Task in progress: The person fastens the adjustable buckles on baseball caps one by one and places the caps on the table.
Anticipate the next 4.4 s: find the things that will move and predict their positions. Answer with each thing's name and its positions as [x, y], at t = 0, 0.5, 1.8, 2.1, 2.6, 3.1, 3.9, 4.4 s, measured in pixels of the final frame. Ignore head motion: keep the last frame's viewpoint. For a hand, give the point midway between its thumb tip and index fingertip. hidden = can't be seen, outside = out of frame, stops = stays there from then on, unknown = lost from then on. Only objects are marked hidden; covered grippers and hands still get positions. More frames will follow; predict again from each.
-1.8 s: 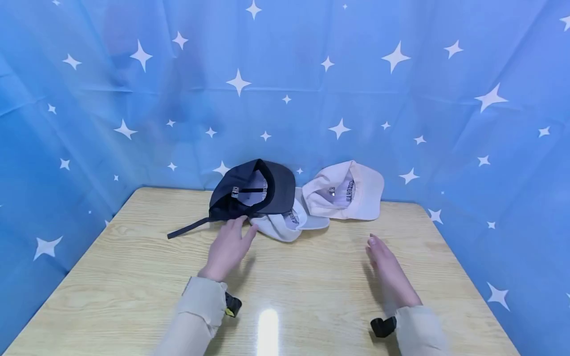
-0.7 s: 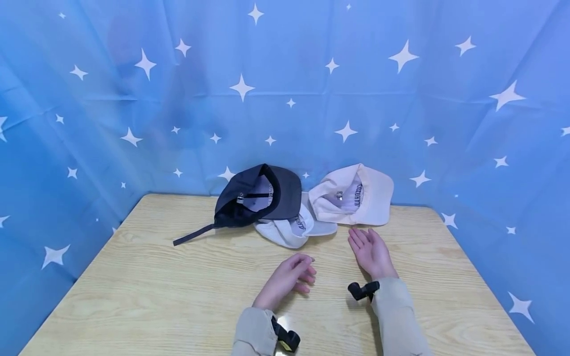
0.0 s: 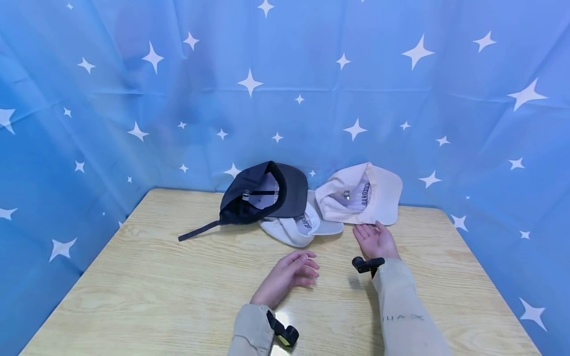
cream baseball cap with dark lettering: [359, 194] [363, 198] [374, 225] [370, 232] [365, 240] [349, 242] [329, 247] [328, 247]
left hand: [318, 257] [317, 257] [318, 257] [316, 258] [312, 263] [312, 269] [317, 277] [312, 273]
right hand: [380, 223] [377, 217] [385, 240] [383, 248] [372, 261] [356, 265] [336, 275] [337, 274]

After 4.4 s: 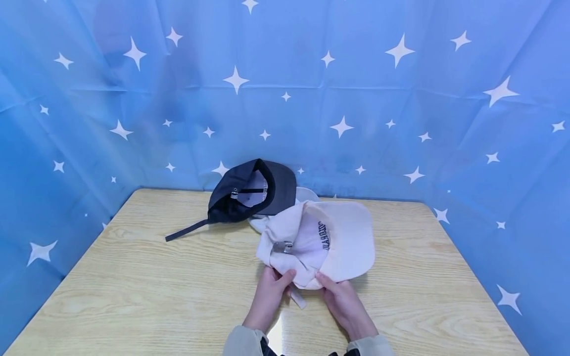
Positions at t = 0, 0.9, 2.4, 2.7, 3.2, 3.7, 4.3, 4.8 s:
cream baseball cap with dark lettering: [316, 242] [296, 238] [305, 234] [304, 233] [311, 240] [323, 268] [328, 260] [330, 248]
left hand: [301, 268] [277, 260] [297, 265] [298, 265] [295, 270] [295, 260] [280, 251] [296, 266]
right hand: [325, 268] [355, 256] [344, 260] [342, 260] [333, 266] [339, 266] [341, 264] [361, 254]

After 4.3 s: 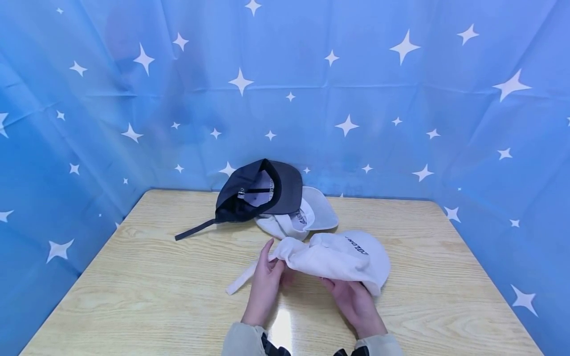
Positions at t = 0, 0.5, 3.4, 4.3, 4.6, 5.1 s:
cream baseball cap with dark lettering: [333, 259] [336, 246] [322, 259] [307, 249] [305, 246] [304, 242]
left hand: [285, 250] [301, 265] [302, 254] [284, 246] [284, 247] [309, 267]
right hand: [347, 262] [367, 253] unknown

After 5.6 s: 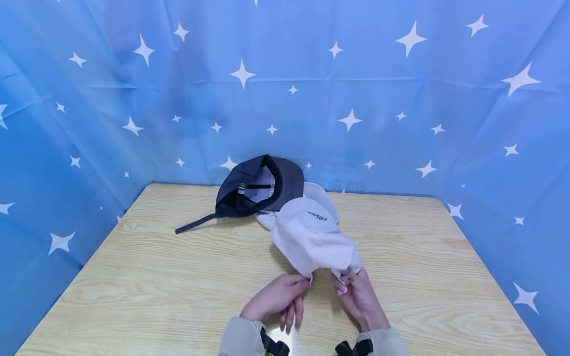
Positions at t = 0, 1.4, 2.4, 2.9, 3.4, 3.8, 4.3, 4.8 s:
cream baseball cap with dark lettering: [313, 238] [305, 222] [306, 202] [304, 198] [300, 198] stops
left hand: [318, 290] [298, 264] [313, 254] [304, 232] [303, 232] [304, 229] [310, 227] [311, 227]
right hand: [348, 268] [341, 263] [342, 236] [340, 234] [337, 233] [333, 229] [329, 230] [325, 230]

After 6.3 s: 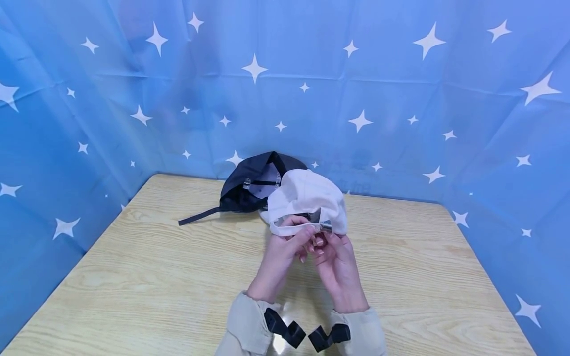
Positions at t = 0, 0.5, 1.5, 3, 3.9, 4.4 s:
left hand: [318, 228] [310, 225] [305, 218] [317, 229] stops

